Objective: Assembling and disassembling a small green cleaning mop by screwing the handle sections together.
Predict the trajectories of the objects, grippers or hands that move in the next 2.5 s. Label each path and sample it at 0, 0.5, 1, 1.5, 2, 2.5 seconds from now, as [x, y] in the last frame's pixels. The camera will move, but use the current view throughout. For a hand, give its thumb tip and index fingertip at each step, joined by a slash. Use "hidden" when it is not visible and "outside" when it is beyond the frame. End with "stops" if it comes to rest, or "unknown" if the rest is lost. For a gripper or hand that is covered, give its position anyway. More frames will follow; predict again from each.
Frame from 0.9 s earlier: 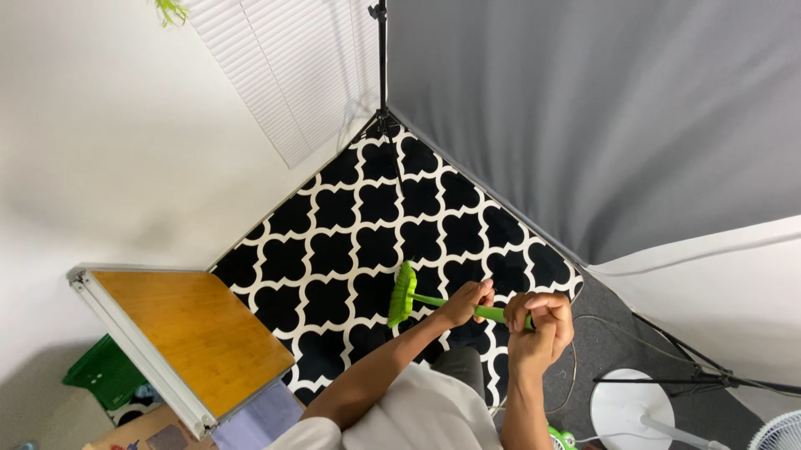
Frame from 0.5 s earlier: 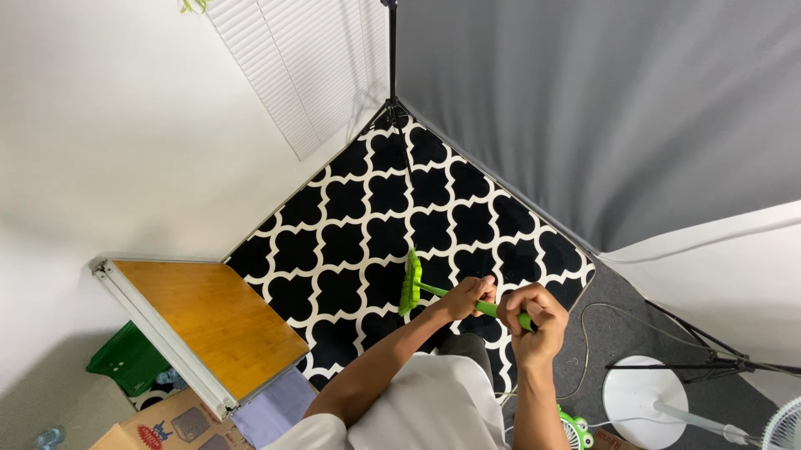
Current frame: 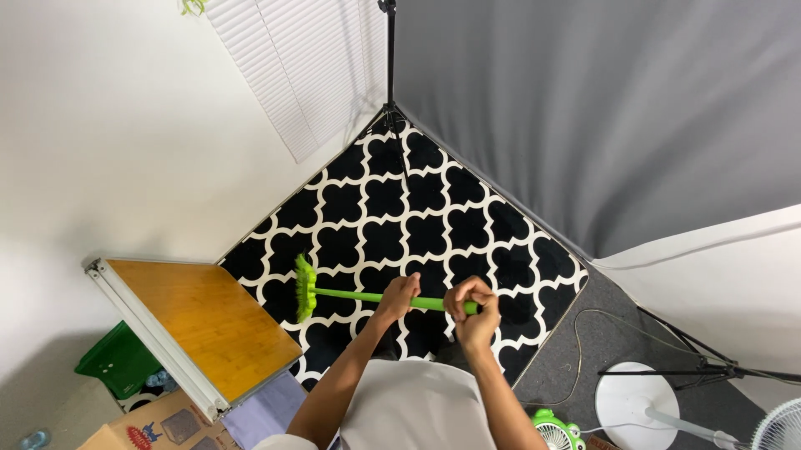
green long-handled cleaning mop: [365, 296] [460, 287] [419, 286] [402, 290] [449, 284] [348, 302]
left hand: [418, 273]/[412, 298] [497, 263]/[493, 291] [458, 263]/[455, 293] [437, 258]/[441, 284] [480, 257]/[480, 287] [397, 275]/[394, 303]
right hand: [477, 292]/[461, 299] [550, 288]/[524, 295] [514, 293]/[500, 301] [490, 272]/[474, 284] [558, 290]/[511, 299] [461, 306]/[444, 320]

